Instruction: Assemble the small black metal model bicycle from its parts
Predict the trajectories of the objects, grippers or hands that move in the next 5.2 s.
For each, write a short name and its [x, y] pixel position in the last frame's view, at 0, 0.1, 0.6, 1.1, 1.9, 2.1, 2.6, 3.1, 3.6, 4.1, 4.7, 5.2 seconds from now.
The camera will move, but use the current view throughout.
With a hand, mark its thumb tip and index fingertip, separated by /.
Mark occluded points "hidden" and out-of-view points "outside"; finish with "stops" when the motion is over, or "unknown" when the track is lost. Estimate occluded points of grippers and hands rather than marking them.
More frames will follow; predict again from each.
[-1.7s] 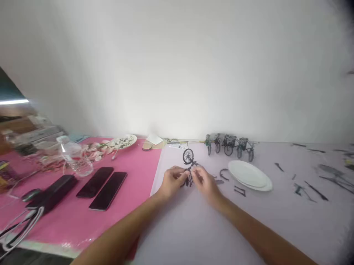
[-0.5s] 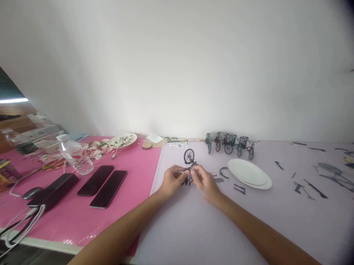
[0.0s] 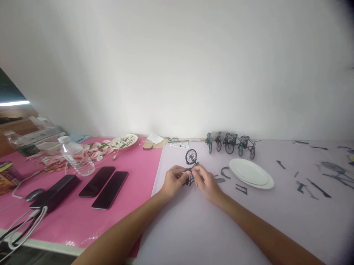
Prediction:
small black model bicycle frame with front wheel: [192, 167] [192, 167] [192, 167] [192, 168] [192, 167] [192, 167] [192, 167] [192, 167] [192, 167] [190, 168] [184, 162] [185, 163]
left hand: [190, 172]/[190, 172] [190, 172]/[190, 172] [191, 172]/[191, 170] [191, 172]/[191, 170] [191, 172]/[191, 171] [191, 172]/[190, 171] [189, 172]/[190, 171] [189, 171]/[190, 172] [190, 172]/[191, 171] [189, 172]/[189, 172] [182, 166]/[180, 165] [183, 166]/[181, 165]
right hand: [194, 172]/[193, 174] [194, 172]/[193, 174] [193, 172]/[193, 174] [193, 172]/[193, 174] [193, 172]/[193, 174] [193, 172]/[193, 174] [192, 173]/[193, 175] [192, 173]/[192, 174] [192, 173]/[192, 174] [191, 174]/[191, 175] [198, 173]/[199, 174] [202, 174]/[201, 178]

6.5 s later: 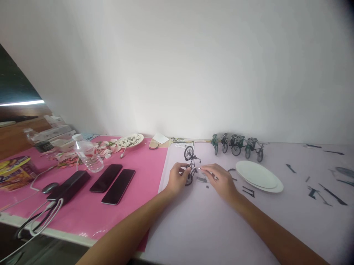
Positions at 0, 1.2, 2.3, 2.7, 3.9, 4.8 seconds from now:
right hand: [205, 172]/[201, 170] [203, 172]/[199, 169] [201, 171]/[205, 179] [204, 171]/[205, 179] [201, 172]/[205, 179] [201, 173]/[202, 175]

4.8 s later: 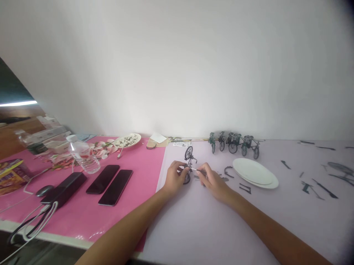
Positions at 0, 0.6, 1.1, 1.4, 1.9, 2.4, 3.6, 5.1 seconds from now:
small thin metal screwdriver: [196, 170] [197, 170] [197, 171] [197, 171] [197, 170] [197, 170] [198, 170] [213, 162]
right hand: [198, 172]/[200, 173] [198, 171]/[200, 174] [198, 170]/[203, 176] [198, 172]/[200, 172] [198, 171]/[201, 173] [199, 170]/[201, 173] [199, 170]/[203, 175] [200, 166]/[209, 170]

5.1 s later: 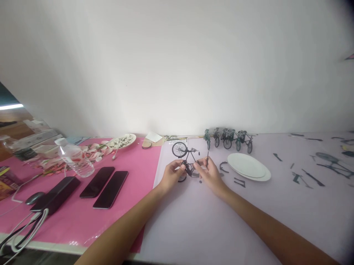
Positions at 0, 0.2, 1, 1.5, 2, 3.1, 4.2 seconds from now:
small black model bicycle frame with front wheel: [186, 159] [186, 160] [187, 160] [187, 161] [187, 162] [187, 162] [194, 157]
left hand: [186, 165]/[186, 164] [187, 165]/[187, 164] [190, 172]/[189, 165] [189, 172]/[189, 165] [186, 165]/[189, 165] [188, 169]/[189, 167] [186, 170]/[187, 166]

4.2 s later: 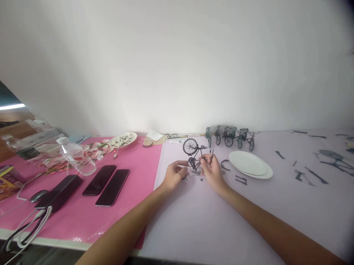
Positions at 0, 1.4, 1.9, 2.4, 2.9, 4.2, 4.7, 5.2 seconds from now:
left hand: [188, 168]/[188, 164] [128, 171]/[125, 171] [122, 177]/[122, 178] [123, 169]/[117, 171] [160, 185]/[160, 174] [162, 190]/[162, 183] stops

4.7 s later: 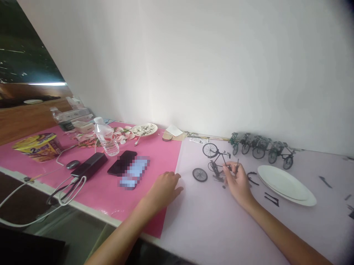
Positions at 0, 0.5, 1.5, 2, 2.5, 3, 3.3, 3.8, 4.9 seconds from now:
small thin metal screwdriver: [237, 167] [236, 167] [234, 166] [224, 168] [224, 167] [225, 168] [226, 171] [227, 170] [224, 169]
left hand: [183, 188]/[181, 181] [182, 188]/[180, 182] [217, 171]/[219, 169] [214, 170]/[214, 165] [218, 168]/[215, 165] [216, 170]/[216, 167] [216, 169]/[216, 166] [216, 168]/[217, 165] [211, 169]/[216, 165]
right hand: [224, 168]/[233, 173] [224, 168]/[233, 173] [221, 169]/[227, 171] [235, 171]/[222, 170] [226, 169]/[221, 169] [230, 169]/[222, 169] [231, 169]/[228, 167] [230, 171]/[229, 165] [233, 168]/[228, 165]

